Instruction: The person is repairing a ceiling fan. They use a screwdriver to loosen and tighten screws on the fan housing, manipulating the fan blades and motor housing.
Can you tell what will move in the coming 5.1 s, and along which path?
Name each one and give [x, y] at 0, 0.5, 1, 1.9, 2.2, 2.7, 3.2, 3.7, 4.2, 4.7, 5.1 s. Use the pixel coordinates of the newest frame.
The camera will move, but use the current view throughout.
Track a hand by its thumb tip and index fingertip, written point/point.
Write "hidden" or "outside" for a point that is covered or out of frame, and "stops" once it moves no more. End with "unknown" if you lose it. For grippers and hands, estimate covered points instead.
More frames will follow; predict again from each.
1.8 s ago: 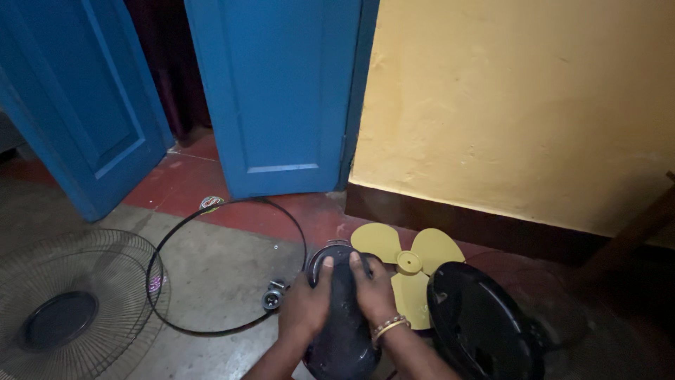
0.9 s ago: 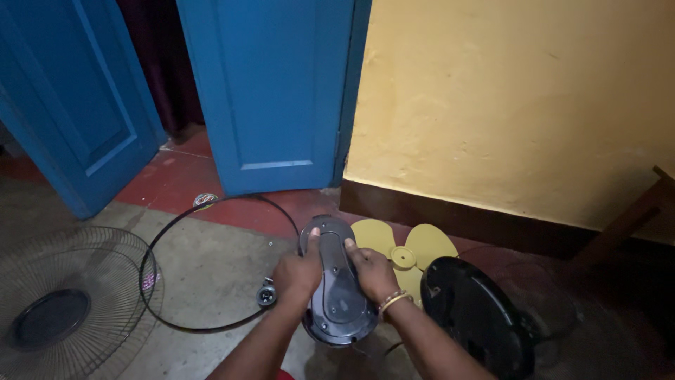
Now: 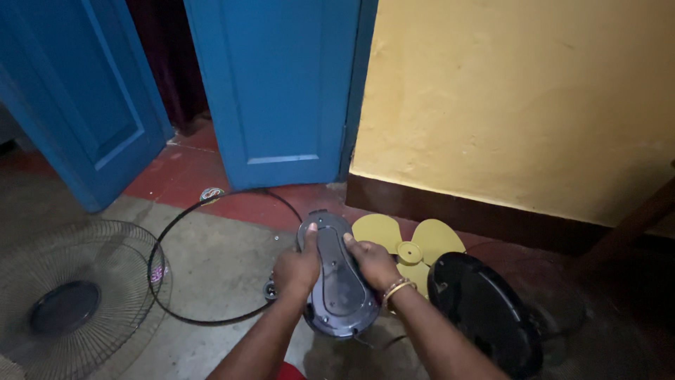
black fan motor housing: [337, 277] [342, 267] [341, 274] [353, 294] [353, 297] [353, 298] [356, 298] [358, 301] [357, 297] [359, 297] [356, 292]
yellow and green screwdriver: hidden hidden hidden [404, 252] [406, 258] [405, 257] [397, 251] [395, 255] [390, 256] stops
left hand: [312, 228]/[301, 257] [314, 221]/[303, 251] [310, 226]/[302, 245] [329, 249]/[319, 263] [329, 249]/[320, 267] [333, 249]/[321, 266] [331, 252]/[319, 266] [332, 254]/[322, 273] [331, 251]/[321, 270] [334, 253]/[322, 268] [330, 247]/[317, 263]
right hand: [346, 237]/[347, 259] [407, 356]/[417, 358] [426, 376]/[429, 369] [420, 276]/[422, 253] [424, 281]/[426, 258] [427, 280]/[423, 254] [424, 280]/[405, 253] [426, 271]/[409, 244] [416, 277]/[403, 243] [419, 271]/[392, 229] [411, 263]/[401, 236]

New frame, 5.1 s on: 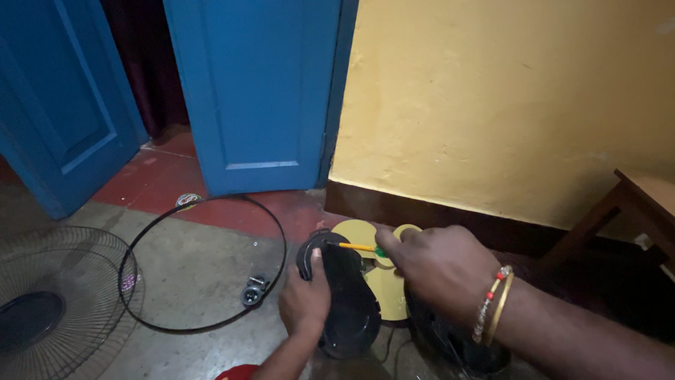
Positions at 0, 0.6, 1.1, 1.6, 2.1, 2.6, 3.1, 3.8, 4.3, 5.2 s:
black fan motor housing: [342, 296] [344, 301] [345, 302] [345, 302] [348, 299] [357, 295] [360, 304] [358, 302] [359, 301] [352, 302]
yellow and green screwdriver: [377, 250] [378, 242] [381, 244] [381, 251] [381, 248] [401, 251] [416, 260] [428, 264] [429, 271] [445, 280]
left hand: [316, 252]/[302, 270] [346, 269]/[307, 273] [349, 272]/[309, 274] [348, 269]/[309, 279] [353, 270]/[311, 275] [344, 267]/[332, 270] [360, 278]/[343, 280] [361, 282]/[342, 282] [359, 281]/[340, 282] [346, 277]/[325, 270]
right hand: [398, 259]/[388, 235] [403, 256]/[386, 230] [388, 254]/[389, 237] [400, 261]/[396, 244] [406, 261]/[391, 239] [418, 264]/[417, 250] [431, 267]/[426, 247] [444, 276]/[433, 244] [453, 276]/[444, 264] [439, 289]/[442, 285]

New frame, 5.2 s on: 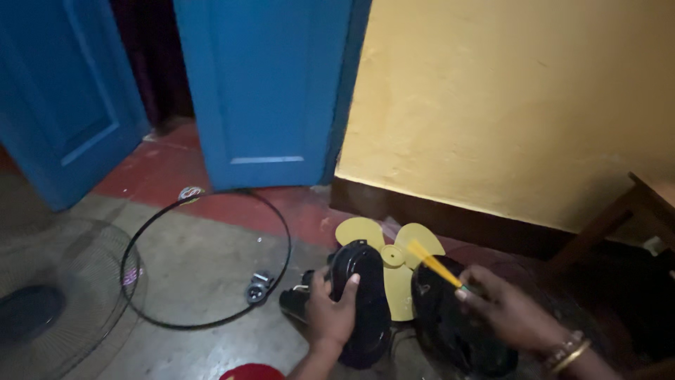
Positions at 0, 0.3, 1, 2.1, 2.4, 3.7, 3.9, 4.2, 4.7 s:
black fan motor housing: [361, 303] [360, 306] [361, 314] [319, 263] [326, 260] [326, 272] stops
yellow and green screwdriver: [459, 284] [407, 270] [390, 275] [389, 266] [428, 315] [434, 336] [427, 330] [420, 326] [415, 322]
left hand: [355, 278]/[333, 270] [356, 282]/[338, 265] [354, 289]/[348, 271] [305, 231]/[288, 225] [315, 228]/[296, 225] [321, 241]/[309, 230] [322, 246]/[306, 233] [326, 245]/[312, 232] [329, 247]/[313, 232]
right hand: [452, 293]/[455, 289] [388, 269]/[387, 273] [367, 277]/[369, 278] [382, 273]/[381, 256] [433, 332]/[430, 314] [440, 352]/[443, 337] [434, 349]/[433, 327] [431, 341]/[423, 324] [437, 339]/[429, 321]

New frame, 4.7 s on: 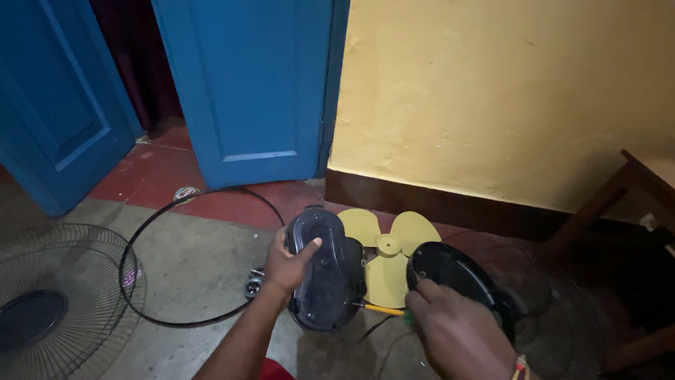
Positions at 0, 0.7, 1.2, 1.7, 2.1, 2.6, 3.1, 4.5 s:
yellow and green screwdriver: [404, 313] [408, 310] [406, 305] [407, 294] [405, 289] [411, 286] [412, 294] [409, 301]
right hand: [426, 329]/[418, 312] [433, 320]/[423, 301] [426, 314]/[418, 285] [427, 296]/[425, 284] [427, 295]/[424, 275] [437, 290]/[423, 275] [436, 293]/[427, 283] [434, 311]/[423, 295]

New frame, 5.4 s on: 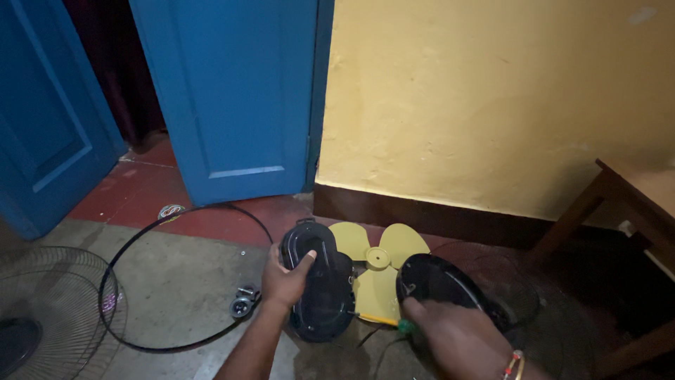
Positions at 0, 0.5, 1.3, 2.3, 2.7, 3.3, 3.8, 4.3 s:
yellow and green screwdriver: [399, 324] [400, 320] [400, 314] [404, 331] [400, 353] [382, 348] [371, 347] [373, 352]
right hand: [426, 335]/[416, 314] [429, 334]/[417, 316] [429, 332]/[417, 311] [415, 340]/[423, 339] [417, 363]/[412, 348] [398, 365]/[393, 343] [385, 365]/[390, 350] [384, 360]/[386, 337]

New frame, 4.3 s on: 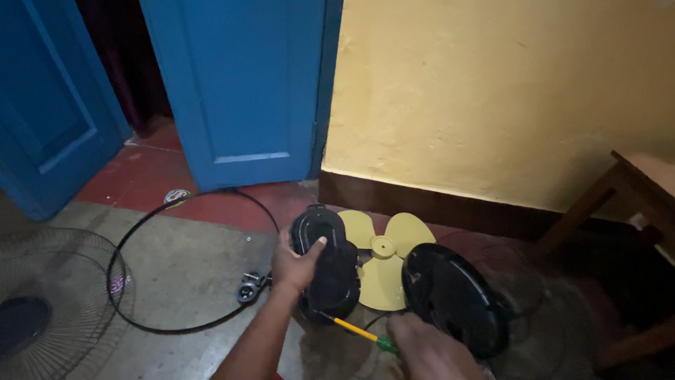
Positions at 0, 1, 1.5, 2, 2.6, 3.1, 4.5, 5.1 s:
black fan motor housing: [326, 265] [328, 267] [327, 268] [328, 267] [329, 269] [329, 268] [333, 272] [340, 268]
yellow and green screwdriver: [378, 339] [376, 336] [377, 345] [375, 346] [374, 342] [376, 345] [386, 338] [401, 333]
left hand: [323, 240]/[298, 226] [325, 241]/[302, 229] [326, 243]/[299, 228] [326, 243]/[308, 234] [331, 249]/[314, 233] [330, 246]/[316, 240] [334, 251]/[318, 247] [342, 247]/[328, 240]
right hand: [388, 347]/[391, 324] [388, 356]/[399, 340] [397, 350]/[405, 343] [394, 354]/[398, 333] [395, 351]/[403, 338] [389, 360]/[399, 335] [399, 359]/[412, 347] [416, 353]/[435, 341]

